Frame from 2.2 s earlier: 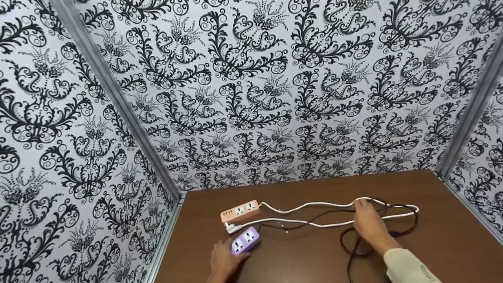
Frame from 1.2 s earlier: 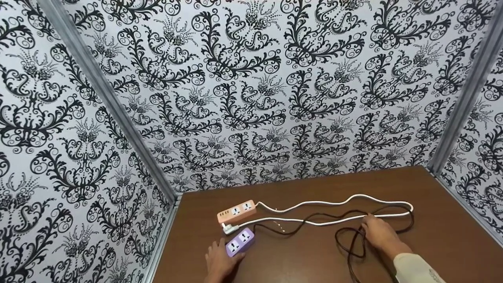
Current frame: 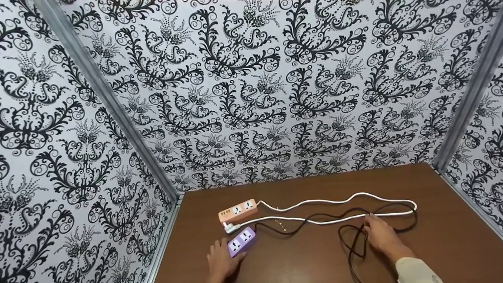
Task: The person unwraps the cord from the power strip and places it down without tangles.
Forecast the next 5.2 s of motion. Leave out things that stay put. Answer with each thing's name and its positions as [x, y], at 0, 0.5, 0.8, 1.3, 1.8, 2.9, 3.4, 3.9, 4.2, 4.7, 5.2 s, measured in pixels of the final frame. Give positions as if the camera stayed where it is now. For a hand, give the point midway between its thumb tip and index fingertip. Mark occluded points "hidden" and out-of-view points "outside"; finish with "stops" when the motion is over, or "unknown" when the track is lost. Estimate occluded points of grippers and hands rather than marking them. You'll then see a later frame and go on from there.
left hand: [239, 250] [243, 246] [278, 250] [333, 266] [347, 275] [306, 271] [324, 270] unknown

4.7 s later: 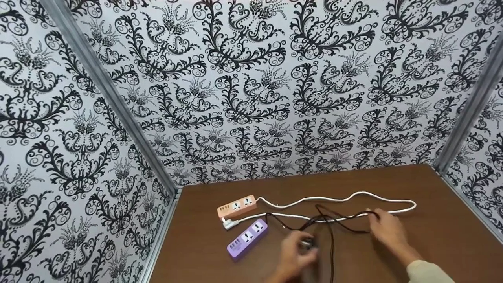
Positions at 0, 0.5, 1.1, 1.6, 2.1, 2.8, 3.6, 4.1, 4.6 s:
purple power strip with black cord: [248, 238] [248, 235] [242, 236] [235, 233] [234, 233] [228, 234] [221, 235] [217, 234] [203, 236]
left hand: [315, 246] [263, 249] [242, 256] [234, 256] [237, 256] [222, 249] [223, 246] [220, 244] [209, 251]
right hand: [373, 218] [395, 214] [413, 215] unknown

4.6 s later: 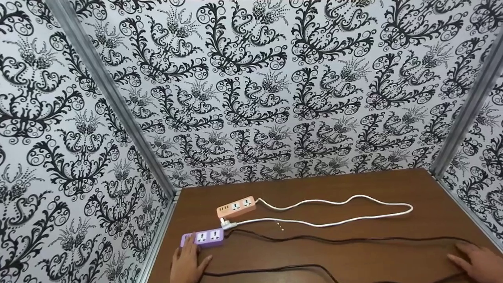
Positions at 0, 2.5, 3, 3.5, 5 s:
left hand: [208, 254] [204, 247] [204, 261] [202, 254] [195, 244]

